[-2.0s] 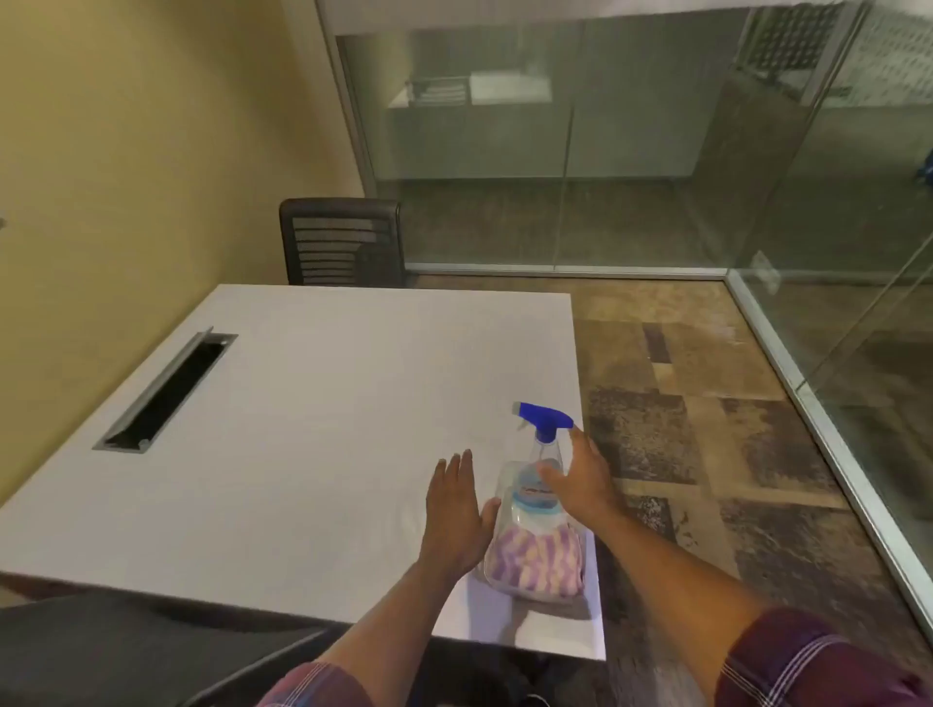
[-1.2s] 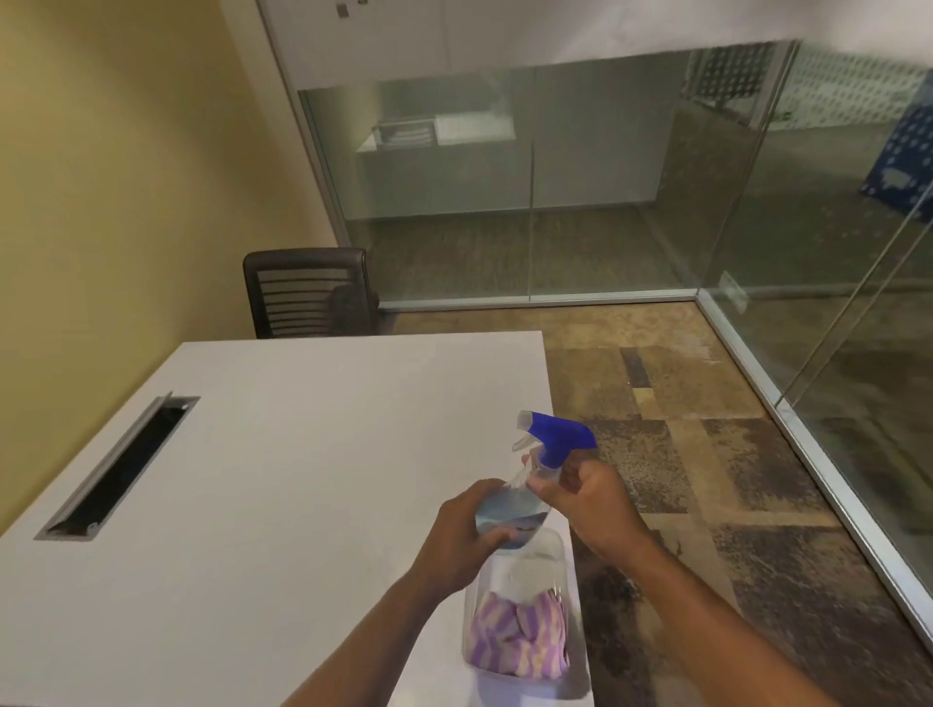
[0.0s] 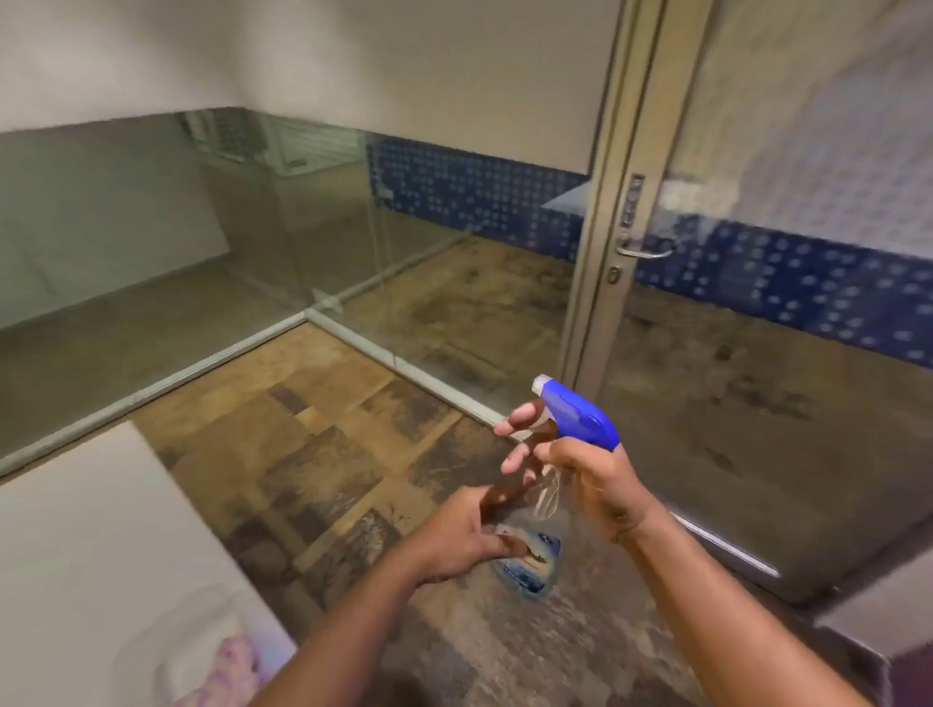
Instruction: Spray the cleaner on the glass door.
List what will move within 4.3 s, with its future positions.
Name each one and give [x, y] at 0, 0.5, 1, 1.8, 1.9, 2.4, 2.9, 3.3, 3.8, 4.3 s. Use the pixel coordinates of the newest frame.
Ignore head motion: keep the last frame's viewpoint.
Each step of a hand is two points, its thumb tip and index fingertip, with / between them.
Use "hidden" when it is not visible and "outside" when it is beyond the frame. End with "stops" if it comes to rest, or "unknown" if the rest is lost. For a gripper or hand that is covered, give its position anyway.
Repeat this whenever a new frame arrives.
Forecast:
clear spray bottle with blue trigger head: [547, 499] [743, 383] [842, 271] [844, 74] [846, 67] [891, 35] [931, 35] outside outside outside
left hand: [521, 549]/[533, 493] [698, 373]/[679, 327] [810, 211]/[787, 158] outside outside outside outside outside outside outside
right hand: [541, 452]/[517, 425] [739, 333]/[730, 324] [842, 228]/[844, 215] [872, 7]/outside [870, 2]/outside outside/[915, 7] outside outside outside outside

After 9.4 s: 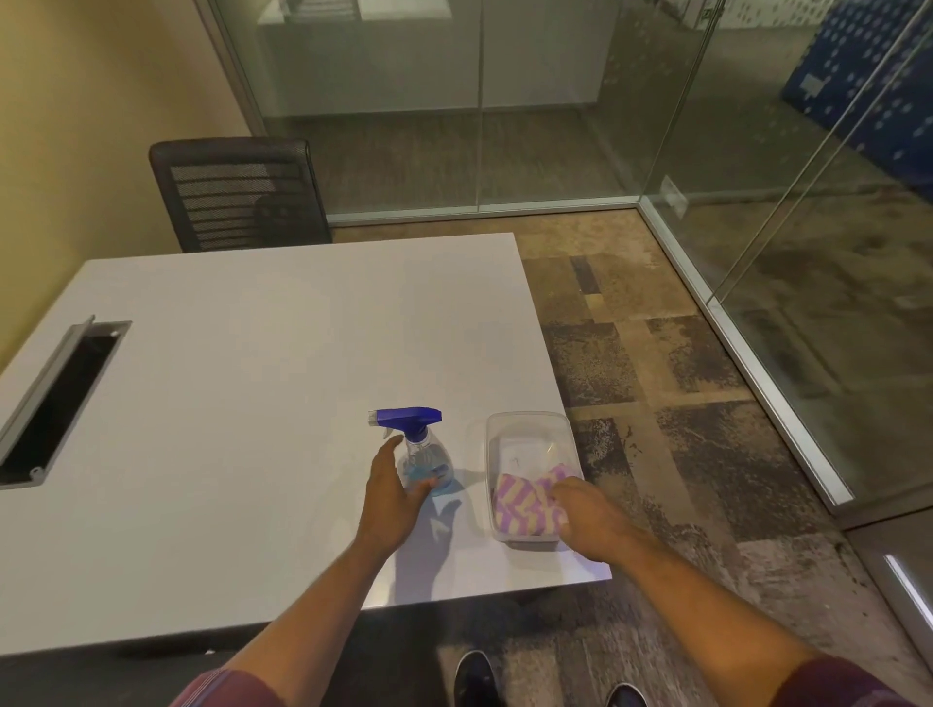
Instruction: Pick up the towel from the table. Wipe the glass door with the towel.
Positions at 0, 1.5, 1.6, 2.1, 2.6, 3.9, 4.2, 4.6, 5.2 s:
purple and white zigzag towel: [531, 504] [543, 458] [526, 460] [568, 473] [621, 425] [663, 456] [776, 474] outside outside
left hand: [437, 476]/[408, 446] [494, 469]/[515, 485] [469, 452]/[524, 471] [585, 513]/[584, 461] [493, 474]/[479, 460] [592, 389]/[623, 383] [691, 381]/[713, 411] outside outside
right hand: [561, 523]/[552, 487] [583, 447]/[559, 420] [572, 476]/[548, 453] [569, 448]/[568, 468] [662, 397]/[633, 394] [734, 418]/[730, 400] [858, 427]/[849, 395] outside outside

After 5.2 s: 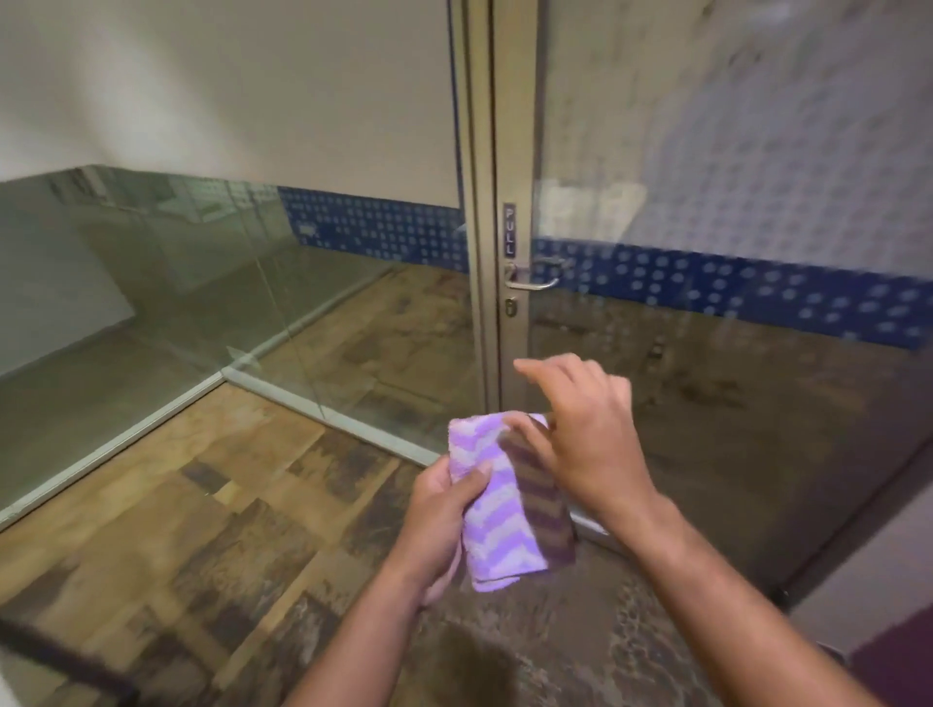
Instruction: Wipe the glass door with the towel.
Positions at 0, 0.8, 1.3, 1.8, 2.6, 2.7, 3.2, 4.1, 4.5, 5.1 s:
purple and white zigzag towel: [503, 500] [585, 243] [723, 177] [812, 128] [848, 113] [872, 109] [725, 131] [728, 84] [791, 62] [858, 104]
left hand: [496, 472]/[507, 456] [541, 214]/[605, 227] [640, 112]/[655, 114] [645, 77]/[627, 28] [644, 78]/[626, 29] [644, 79]/[626, 29] [642, 78]/[626, 29] [633, 81]/[626, 28] [632, 83]/[627, 30] [643, 74]/[631, 28]
right hand: [508, 420]/[517, 370] [562, 251]/[602, 203] [718, 161]/[788, 137] [780, 119]/[834, 103] [813, 118]/[852, 81] [836, 107]/[889, 74] [696, 150]/[699, 118] [724, 98]/[732, 65] [734, 80]/[766, 46] [846, 120]/[849, 85]

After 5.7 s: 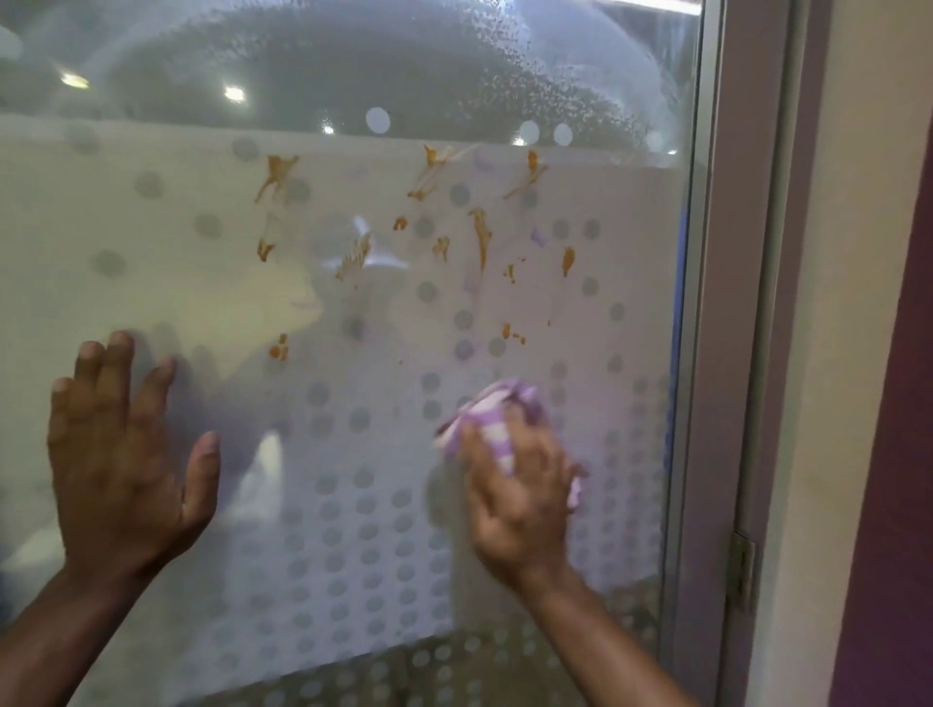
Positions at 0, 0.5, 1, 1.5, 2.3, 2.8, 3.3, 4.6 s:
purple and white zigzag towel: [506, 434] [638, 345] [507, 370] [503, 350] [402, 349] [448, 353] [231, 382] [528, 336]
left hand: [205, 430]/[156, 359] [203, 428]/[152, 360] [201, 421]/[143, 355] [123, 365]/[71, 295] [120, 360]/[55, 284] [125, 363]/[56, 277] [133, 368]/[57, 278] [196, 384]/[129, 294]
right hand: [475, 469]/[464, 428] [624, 335]/[666, 302] [503, 372]/[523, 336] [491, 349]/[519, 311] [374, 363]/[401, 322] [431, 361]/[458, 318] [212, 409]/[186, 354] [496, 342]/[528, 293]

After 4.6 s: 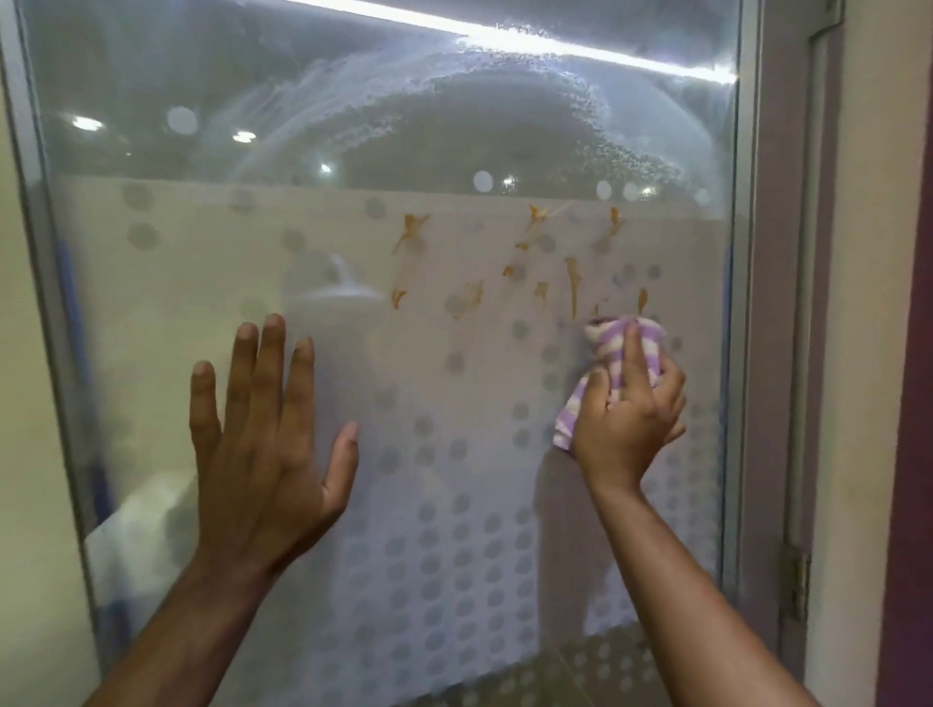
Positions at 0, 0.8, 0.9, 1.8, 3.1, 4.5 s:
purple and white zigzag towel: [617, 367] [677, 308] [694, 270] [684, 266] [429, 347] [465, 288]
left hand: [340, 419]/[288, 338] [388, 395]/[317, 325] [387, 396]/[316, 326] [389, 396]/[322, 327] [279, 328]/[220, 244] [263, 334]/[220, 247]
right hand: [586, 373]/[615, 329] [670, 315]/[684, 263] [689, 279]/[709, 229] [660, 273]/[682, 232] [423, 370]/[399, 345] [450, 315]/[464, 259]

